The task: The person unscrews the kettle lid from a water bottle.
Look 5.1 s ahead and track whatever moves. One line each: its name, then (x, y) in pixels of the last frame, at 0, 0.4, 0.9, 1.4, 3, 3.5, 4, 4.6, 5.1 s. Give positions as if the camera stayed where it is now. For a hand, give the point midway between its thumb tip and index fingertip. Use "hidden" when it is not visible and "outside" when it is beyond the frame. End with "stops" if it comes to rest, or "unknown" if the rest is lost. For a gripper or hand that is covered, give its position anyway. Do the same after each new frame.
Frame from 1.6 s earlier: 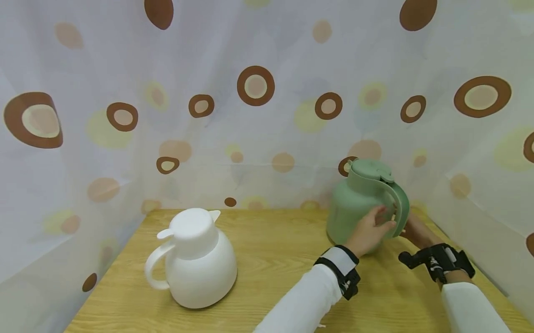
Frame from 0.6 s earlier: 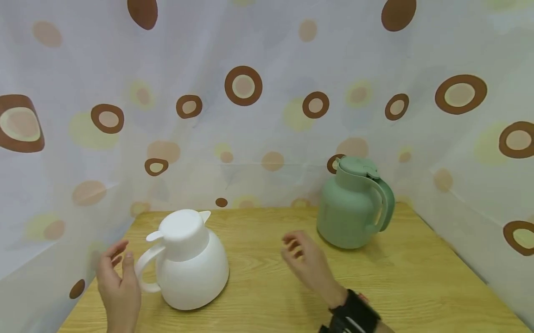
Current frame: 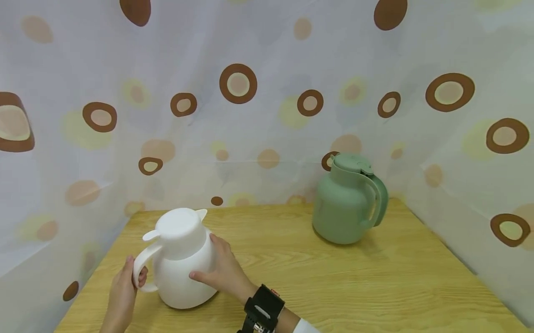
white kettle: (186, 264) (188, 263) (208, 265) (232, 271) (283, 279) stops
white kettle lid: (177, 224) (180, 223) (200, 225) (227, 230) (285, 240) stops
left hand: (151, 259) (157, 265) (184, 272) (227, 283) (296, 293) (299, 251) (300, 253) (304, 253) (312, 249)
right hand: (210, 248) (213, 247) (234, 246) (259, 246) (312, 240) (292, 284) (288, 302) stops

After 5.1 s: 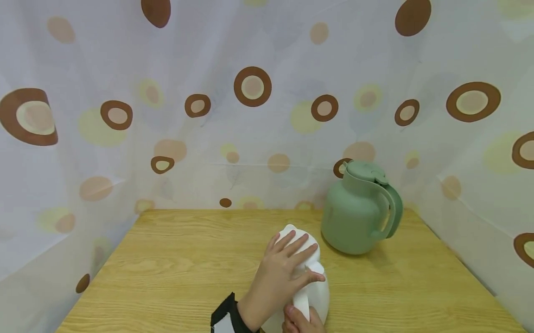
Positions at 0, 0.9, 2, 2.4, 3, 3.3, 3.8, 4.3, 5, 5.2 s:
left hand: (323, 259) (319, 254) (316, 247) (315, 253) (318, 250) (314, 256) (316, 255) (309, 257) (306, 258) (304, 256)

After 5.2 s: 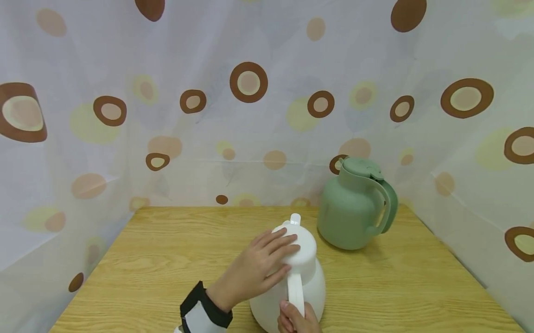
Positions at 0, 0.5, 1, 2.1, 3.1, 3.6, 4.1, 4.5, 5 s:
left hand: (301, 252) (308, 253) (299, 251) (298, 252) (297, 253) (286, 252) (284, 245) (291, 251) (293, 251)

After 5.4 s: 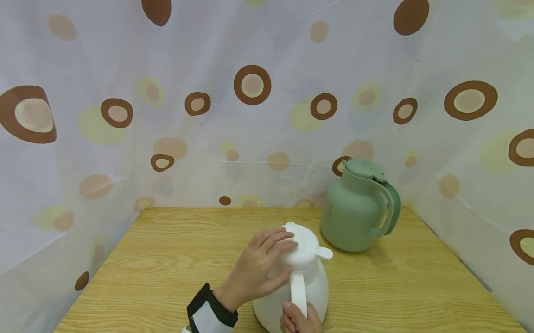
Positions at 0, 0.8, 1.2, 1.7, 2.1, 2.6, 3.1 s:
white kettle lid: (297, 243) (298, 243) (299, 245) (299, 245) (286, 232) (234, 237) (222, 261)
left hand: (300, 251) (309, 252) (317, 245) (318, 243) (298, 225) (236, 222) (218, 241)

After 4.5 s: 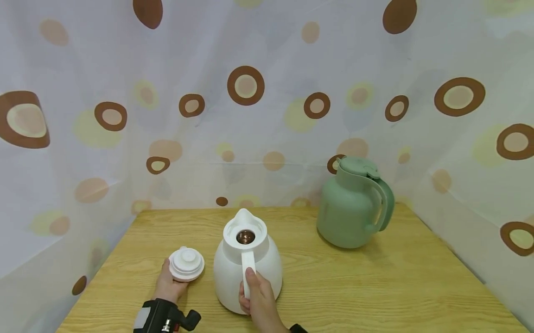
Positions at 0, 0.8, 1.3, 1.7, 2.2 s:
white kettle: (248, 265) (221, 259) stops
white kettle lid: (186, 264) (168, 267) (169, 270) stops
left hand: (182, 251) (161, 256) (160, 260) (161, 260) (158, 252)
right hand: (252, 276) (227, 265) (225, 265) (225, 265) (278, 242)

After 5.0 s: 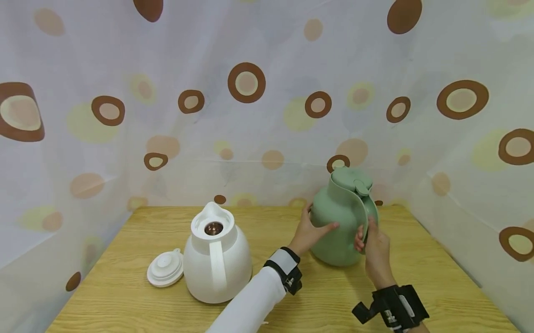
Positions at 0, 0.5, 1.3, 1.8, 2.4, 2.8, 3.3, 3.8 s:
green kettle: (343, 219) (337, 231) (345, 243) (346, 243) (342, 243) stops
left hand: (328, 209) (321, 218) unknown
right hand: (367, 224) (361, 236) (370, 252) (385, 229) (362, 204) (362, 204) (367, 201) (351, 195)

